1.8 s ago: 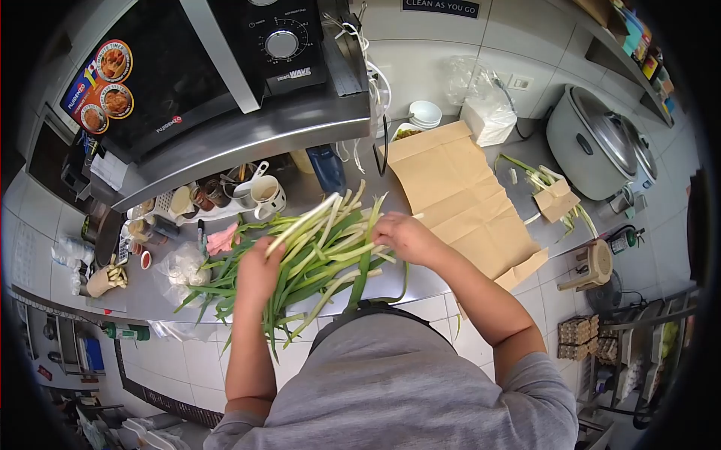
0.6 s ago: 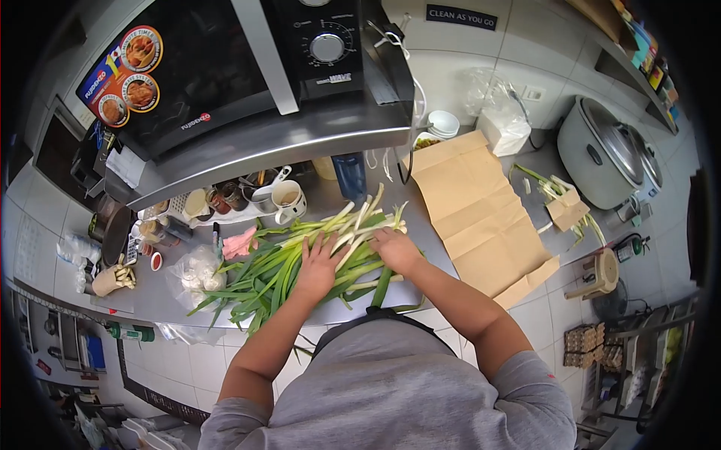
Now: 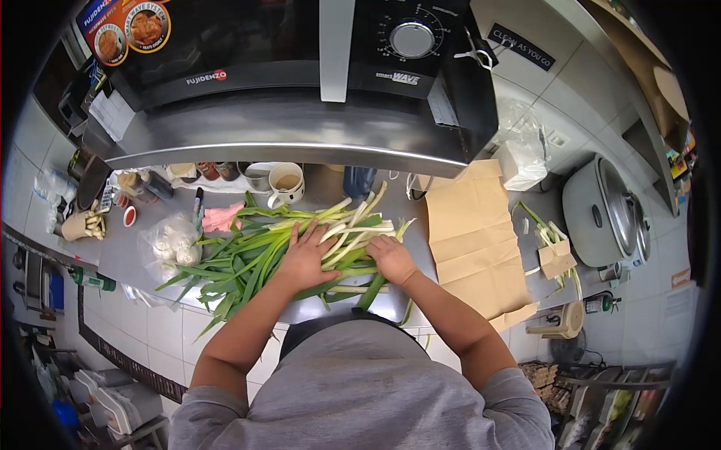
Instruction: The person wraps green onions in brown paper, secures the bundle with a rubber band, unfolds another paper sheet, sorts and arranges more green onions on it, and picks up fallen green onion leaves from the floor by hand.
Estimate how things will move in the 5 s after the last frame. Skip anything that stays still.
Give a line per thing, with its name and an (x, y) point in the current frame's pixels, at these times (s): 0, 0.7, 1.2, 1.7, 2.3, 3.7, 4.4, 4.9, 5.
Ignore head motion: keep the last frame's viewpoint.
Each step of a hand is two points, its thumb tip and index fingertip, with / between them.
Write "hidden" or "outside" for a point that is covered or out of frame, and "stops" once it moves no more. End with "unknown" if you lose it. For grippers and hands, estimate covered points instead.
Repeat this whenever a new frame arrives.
green onion leaf top: hidden hidden hidden hidden hidden (349, 253) (377, 240) (370, 260) (369, 258)
left hand: (338, 273)/(334, 239) (357, 265)/(343, 248) (352, 256)/(336, 249) (351, 260)/(338, 250) (339, 249)/(330, 243) (346, 274)/(339, 243) (340, 271)/(330, 253) (342, 266)/(331, 253) (341, 263)/(333, 252)
right hand: (377, 258)/(371, 253) (397, 266)/(390, 256) (504, 245)/(498, 236) (414, 255)/(420, 228) (564, 245)/(568, 231) (356, 251)/(351, 246) (468, 204)/(468, 203) (577, 223)/(589, 213) (527, 229)/(533, 215)

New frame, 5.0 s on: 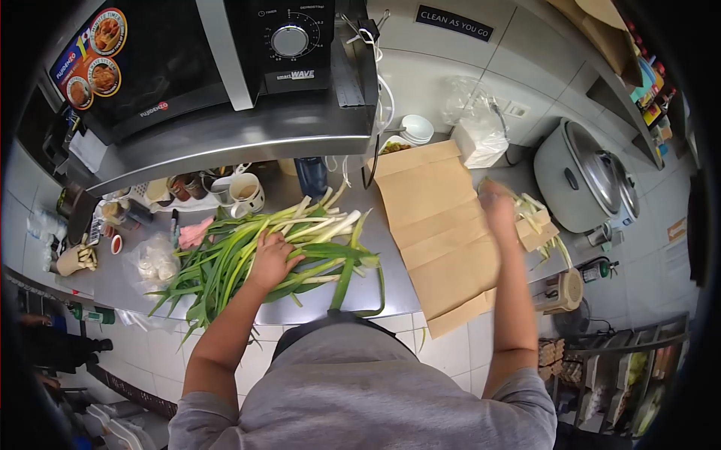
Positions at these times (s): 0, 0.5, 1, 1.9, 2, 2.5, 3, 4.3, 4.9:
green onion leaf top: (327, 251) (322, 226) (431, 237) (453, 234) (446, 234) (456, 227) (442, 236) stops
broad green onion leaf: (344, 276) (344, 276) (344, 276) (344, 276) (344, 276) (344, 276) (346, 273) (388, 252) (406, 259)
thin green onion leaf: (381, 290) (381, 290) (381, 290) (381, 290) (381, 290) (381, 290) (381, 290) (372, 273) (414, 222)
left hand: (300, 259)/(292, 250) (293, 248)/(290, 231) (269, 240)/(279, 224) (458, 243)/(462, 218) (444, 244)/(449, 223) (455, 252)/(456, 229) (343, 307)/(332, 297) (360, 297)/(359, 278) (381, 229)/(375, 200)
right hand: (484, 198)/(488, 184) (384, 220)/(379, 211) (477, 239)/(484, 219) (462, 265)/(471, 251) (473, 267)/(483, 252) (454, 281)/(466, 260) (365, 265)/(371, 258) (364, 226)/(367, 224) (427, 182)/(427, 177)

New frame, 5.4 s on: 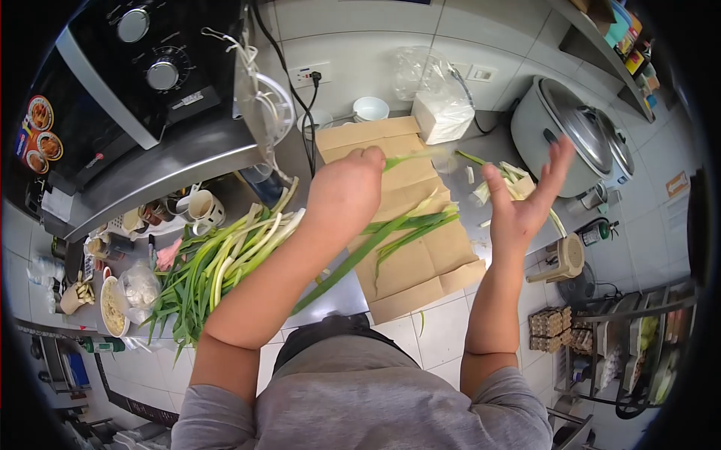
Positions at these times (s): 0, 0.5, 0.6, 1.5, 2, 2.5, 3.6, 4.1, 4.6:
broad green onion leaf: (355, 256) (355, 256) (365, 249) (362, 208) (428, 213) (418, 207) hidden hidden hidden
thin green onion leaf: (392, 163) (402, 203) (381, 201) (367, 202) (437, 189) hidden hidden hidden hidden
small bunch of green onions: hidden hidden hidden hidden hidden hidden (223, 258) (209, 269) (377, 213)
left hand: (385, 169)/(381, 165) (403, 200)/(390, 200) (380, 200)/(366, 202) (385, 213)/(370, 208) (449, 205)/(433, 173) (398, 236)/(395, 203) (218, 282)/(193, 251) (195, 295)/(183, 259) (330, 244)/(335, 212)
right hand: (471, 167)/(544, 137) (483, 197)/(482, 191) (449, 197)/(448, 191) (509, 165)/(514, 155) (474, 211)/(480, 202) (436, 233)/(438, 226) (239, 247)/(224, 234) (222, 255)/(212, 242) (426, 210)/(417, 189)

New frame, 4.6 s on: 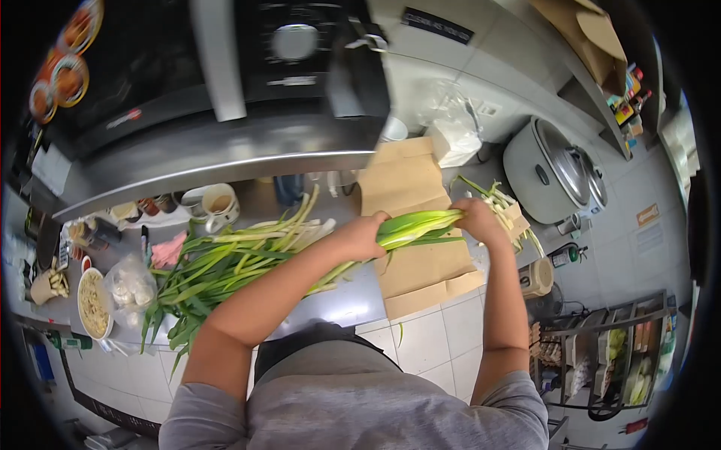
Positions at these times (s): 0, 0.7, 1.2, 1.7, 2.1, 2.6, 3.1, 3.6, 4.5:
small bunch of green onions: (411, 227) (421, 231) (430, 231) (437, 231) (447, 227) (416, 234) (449, 225) (449, 225) (422, 226)
left hand: (378, 252)/(380, 223) (406, 260)/(409, 247) (415, 259)/(416, 246) (469, 211)/(459, 206) (463, 222)/(456, 215) (383, 273)/(375, 270) (422, 227)/(426, 217) (401, 236)/(395, 205) (391, 238)/(403, 221)
right hand: (455, 228)/(448, 210) (449, 229)/(444, 221) (464, 223)/(463, 216) (433, 255)/(433, 243) (447, 232)/(446, 229) (424, 268)/(420, 255) (427, 257)/(427, 245) (507, 174)/(498, 172) (428, 239)/(422, 235)

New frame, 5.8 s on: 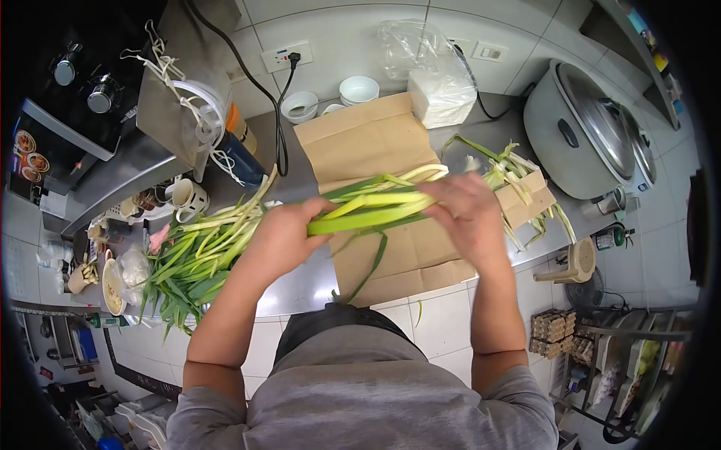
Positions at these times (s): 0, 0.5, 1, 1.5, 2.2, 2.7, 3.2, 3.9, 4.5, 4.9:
small bunch of green onions: (372, 205) (380, 204) (379, 206) (385, 196) (374, 200) (385, 195) stops
green onion with thick white stalk: hidden hidden hidden hidden hidden hidden (218, 222) (188, 236) (239, 204) (302, 210)
left hand: (334, 238)/(325, 208) (359, 235)/(368, 195) (369, 232)/(369, 184) (366, 206)/(373, 184) (334, 219)/(330, 191) (225, 244)/(220, 235) (220, 226)/(219, 217) (192, 241)/(196, 233) (220, 215)/(227, 226) (280, 218)/(280, 204)
right hand: (426, 207)/(426, 182) (459, 201)/(453, 184) (400, 226)/(382, 179) (398, 199)/(388, 185) (401, 198)/(391, 185) (250, 247)/(246, 223) (267, 229)/(274, 205) (200, 245)/(192, 231) (401, 166)/(399, 167) (531, 184)/(546, 181)

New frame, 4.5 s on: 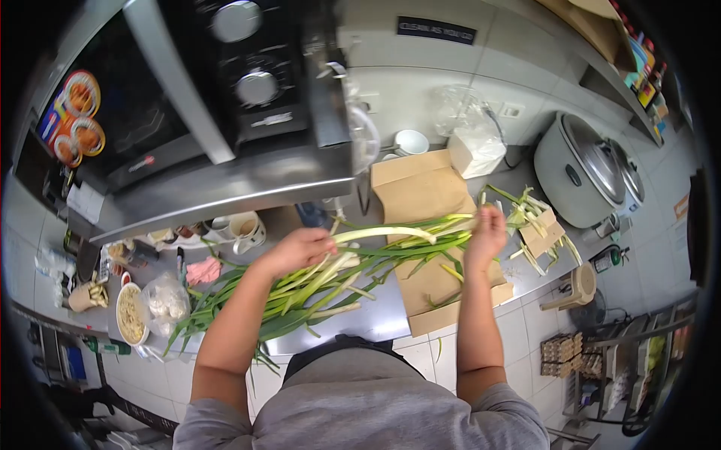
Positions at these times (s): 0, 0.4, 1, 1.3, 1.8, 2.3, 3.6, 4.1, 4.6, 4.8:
green onion with thick white stalk: (355, 235) (455, 236) (496, 256) (487, 251) (474, 233) (490, 241) hidden hidden hidden hidden
left hand: (335, 244)/(336, 256) (445, 241)/(437, 232) (483, 256)/(499, 248) (474, 254)/(479, 241) (462, 239)/(459, 239) (476, 246)/(475, 252) (313, 273)/(309, 261) (252, 289)/(250, 286) (240, 282)/(237, 266) (238, 280)/(232, 260)
right hand: (484, 209)/(481, 210) (551, 219)/(560, 215) (526, 263)/(525, 257) (547, 237)/(550, 235) (512, 238)/(523, 216) (534, 229)/(531, 226) (451, 256)/(450, 239) (283, 275)/(268, 254) (261, 278)/(258, 266) (310, 264)/(309, 251)

